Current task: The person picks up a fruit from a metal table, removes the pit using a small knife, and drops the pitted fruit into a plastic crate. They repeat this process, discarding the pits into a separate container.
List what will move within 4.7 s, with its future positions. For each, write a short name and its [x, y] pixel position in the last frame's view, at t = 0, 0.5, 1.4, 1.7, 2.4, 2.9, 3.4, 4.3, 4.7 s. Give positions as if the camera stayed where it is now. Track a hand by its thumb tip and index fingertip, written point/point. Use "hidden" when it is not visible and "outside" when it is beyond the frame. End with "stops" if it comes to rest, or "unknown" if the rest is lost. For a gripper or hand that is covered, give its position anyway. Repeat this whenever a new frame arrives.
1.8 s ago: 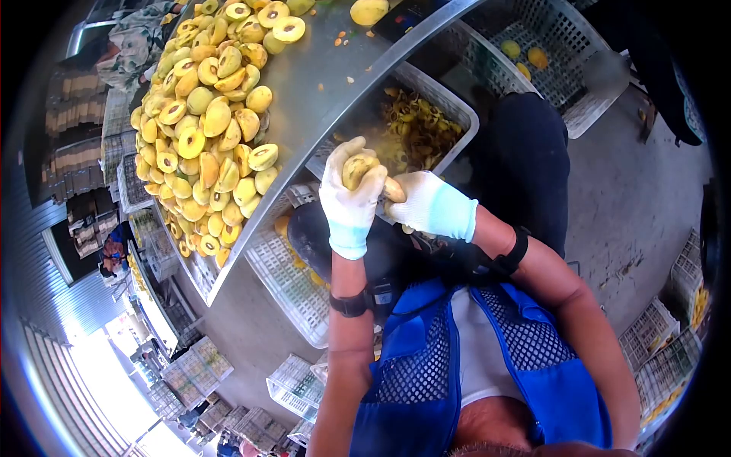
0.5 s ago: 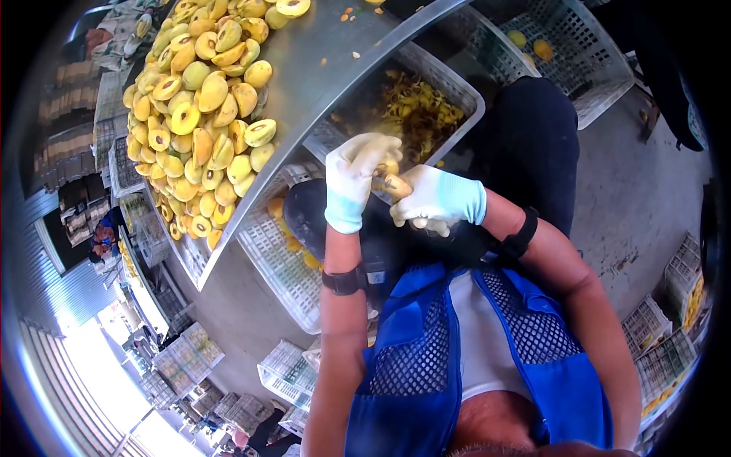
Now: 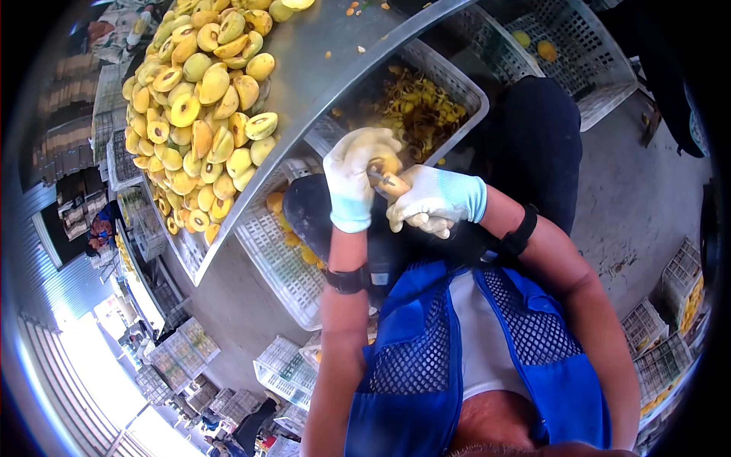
small wooden-handled pitting knife: [391, 182] [378, 194] [373, 173] [373, 165] [383, 153] [386, 158] [392, 177] [380, 191] [379, 181]
yellow peach half: [384, 167] [365, 170] hidden hidden hidden hidden hidden hidden hidden
yellow peach half: [262, 126] [262, 126] [261, 123] [275, 119] [353, 134] [363, 144] [369, 158] [377, 173] [283, 183]
left hand: [366, 136]/[382, 136] [328, 153]/[363, 144] [257, 127]/[238, 123] [276, 122]/[258, 114] [358, 144]/[327, 122] [387, 157]/[348, 119] [381, 152]/[367, 130] [366, 146]/[385, 154] [284, 168]/[276, 163]
right hand: [394, 217]/[404, 224] [385, 230]/[391, 239] [366, 207]/[376, 209] [365, 197]/[376, 201] [374, 173]/[376, 177] [380, 189]/[387, 194] [389, 213]/[400, 217] [384, 229]/[393, 237] [379, 217]/[395, 217]

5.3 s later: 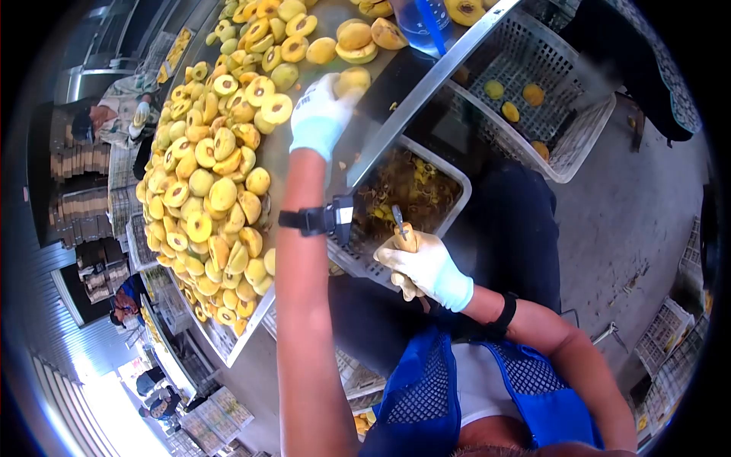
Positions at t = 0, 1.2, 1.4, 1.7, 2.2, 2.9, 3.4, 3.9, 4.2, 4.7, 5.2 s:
small wooden-handled pitting knife: [403, 233] [385, 266] [386, 276] [379, 303] [376, 273] [383, 242] [384, 248] [381, 276] [378, 290] [379, 297] [377, 302]
yellow peach half: [353, 82] [374, 248] [381, 259] [353, 258] hidden hidden hidden hidden hidden hidden hidden
yellow peach half: [275, 109] [275, 109] [275, 109] [275, 109] [275, 109] [288, 111] [345, 219] [362, 265] [361, 282] [369, 285] [370, 288]
left hand: [359, 91]/[334, 77] [341, 240]/[358, 219] [350, 242]/[375, 226] [305, 246]/[343, 226] [260, 247]/[244, 238] [295, 112]/[280, 104] [348, 228]/[325, 197] [362, 275]/[354, 254] [343, 280]/[350, 249] [354, 279]/[374, 259] [359, 273]/[377, 266]
right hand: [380, 254]/[385, 260] [380, 286]/[384, 285] [384, 307]/[392, 310] [386, 339]/[389, 340] [369, 304]/[377, 303] [371, 264]/[377, 268] [373, 265]/[378, 261] [378, 304]/[388, 304] [380, 320]/[389, 315] [384, 328]/[393, 331] [382, 331]/[392, 332]

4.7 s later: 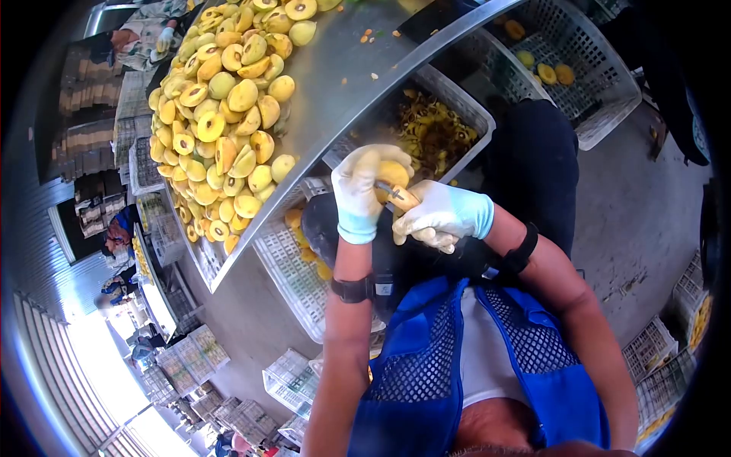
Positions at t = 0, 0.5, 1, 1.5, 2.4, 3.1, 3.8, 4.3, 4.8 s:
small wooden-handled pitting knife: [399, 195] [393, 205] [386, 210] [390, 180] [398, 157] [394, 161] [398, 170] [393, 179] [398, 189]
yellow peach half: [391, 177] [385, 188] [365, 180] hidden hidden hidden hidden hidden hidden
yellow peach half: [302, 8] [302, 8] [302, 8] [302, 8] [320, 15] [357, 136] [376, 153] [372, 168] [379, 180]
left hand: [379, 160]/[399, 156] [383, 161]/[399, 168] [337, 153]/[371, 150] [280, 195]/[269, 189] [323, 18]/[312, 4] [360, 134]/[343, 113] [380, 158]/[351, 140] [355, 191]/[349, 145] [364, 168]/[369, 158]
right hand: [399, 230]/[406, 239] [394, 237]/[404, 244] [387, 238]/[397, 238] [383, 207]/[391, 209] [386, 170]/[389, 174] [381, 184]/[388, 189] [392, 193]/[395, 202] [388, 195]/[395, 204] [404, 207]/[411, 205]

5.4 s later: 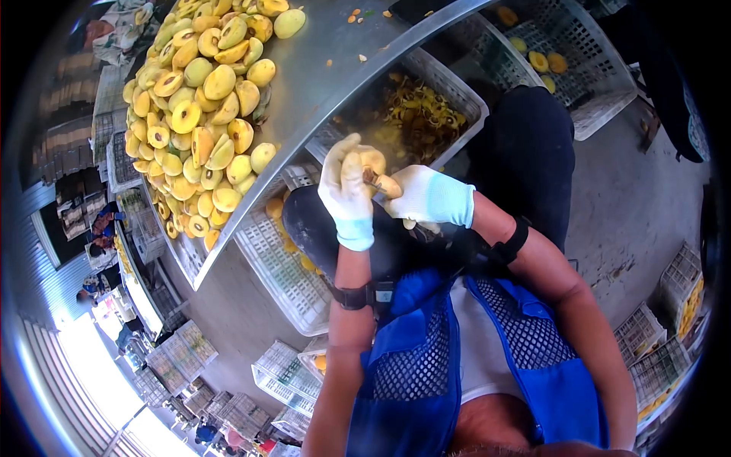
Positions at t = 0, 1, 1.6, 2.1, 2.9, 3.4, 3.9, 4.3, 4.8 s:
small wooden-handled pitting knife: [385, 184] [378, 197] [372, 182] [373, 172] [377, 165] [383, 176] [375, 194] [378, 197] [370, 207]
yellow peach half: [368, 166] [359, 181] hidden hidden hidden hidden hidden hidden hidden
yellow peach half: [264, 158] [264, 158] [264, 158] [270, 147] [346, 153] [354, 160] [358, 179] [372, 176] [362, 186]
left hand: [361, 153]/[354, 138] [323, 160]/[361, 149] [242, 185]/[235, 183] [274, 147]/[261, 137] [316, 149]/[331, 125] [374, 164]/[348, 140] [341, 161]/[360, 149] [350, 146]/[377, 156] [336, 157]/[369, 163]
right hand: [395, 209]/[400, 214] [383, 231]/[391, 243] [367, 218]/[375, 224] [364, 205]/[372, 207] [365, 191]/[373, 196] [377, 207]/[386, 216] [376, 229]/[386, 238] [378, 230]/[391, 241] [374, 239]/[385, 250]

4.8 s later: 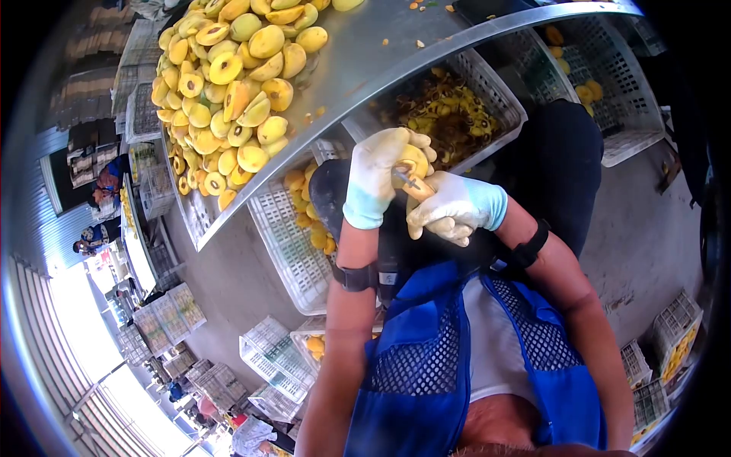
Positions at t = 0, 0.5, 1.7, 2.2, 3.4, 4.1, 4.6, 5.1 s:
small wooden-handled pitting knife: [413, 186] [426, 156] [434, 145] [423, 150] [419, 156] [417, 175] [430, 165] [420, 159]
yellow peach half: [410, 163] [305, 165] [283, 181] hidden hidden hidden hidden hidden
yellow peach half: [272, 129] [272, 129] [272, 129] [274, 126] [402, 139] [410, 157] [354, 150] hidden
left hand: [392, 129]/[420, 142] [290, 150]/[299, 141] [281, 166]/[270, 157] [289, 133]/[261, 136] [399, 157]/[385, 162] [387, 130]/[404, 133] [305, 135]/[338, 120] [268, 116]/[255, 119]
right hand: [413, 219]/[419, 233] [416, 184]/[413, 204] [414, 168]/[421, 177] [407, 175]/[413, 179] [415, 173]/[417, 179] [419, 205]/[429, 209] [422, 201]/[422, 215] [405, 186]/[415, 191]

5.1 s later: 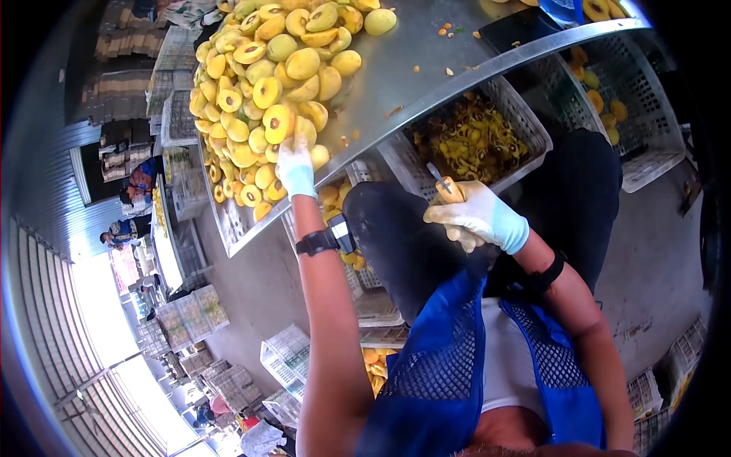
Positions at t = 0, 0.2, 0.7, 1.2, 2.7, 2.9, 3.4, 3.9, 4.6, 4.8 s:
small wooden-handled pitting knife: [447, 189] [444, 189] [441, 186] [445, 186] [458, 190] stops
yellow peach half: [304, 131] [306, 127] [329, 127] [332, 131] [438, 180] [436, 181] [440, 177] stops
left hand: [305, 136]/[292, 138] [319, 135]/[298, 136] [339, 134]/[316, 116] [337, 134]/[310, 124] [456, 191]/[420, 154] [458, 192]/[420, 157] [457, 182]/[422, 152] [461, 181]/[420, 149] [454, 178]/[419, 147] [459, 175]/[419, 144]
right hand: [431, 214]/[440, 218] [429, 213]/[438, 217] [426, 211]/[434, 215] [431, 209]/[440, 213] [450, 220]/[457, 226] [452, 223]/[457, 232] [450, 219]/[457, 230] [444, 209]/[452, 222] [450, 209]/[452, 220] [444, 199]/[443, 205]

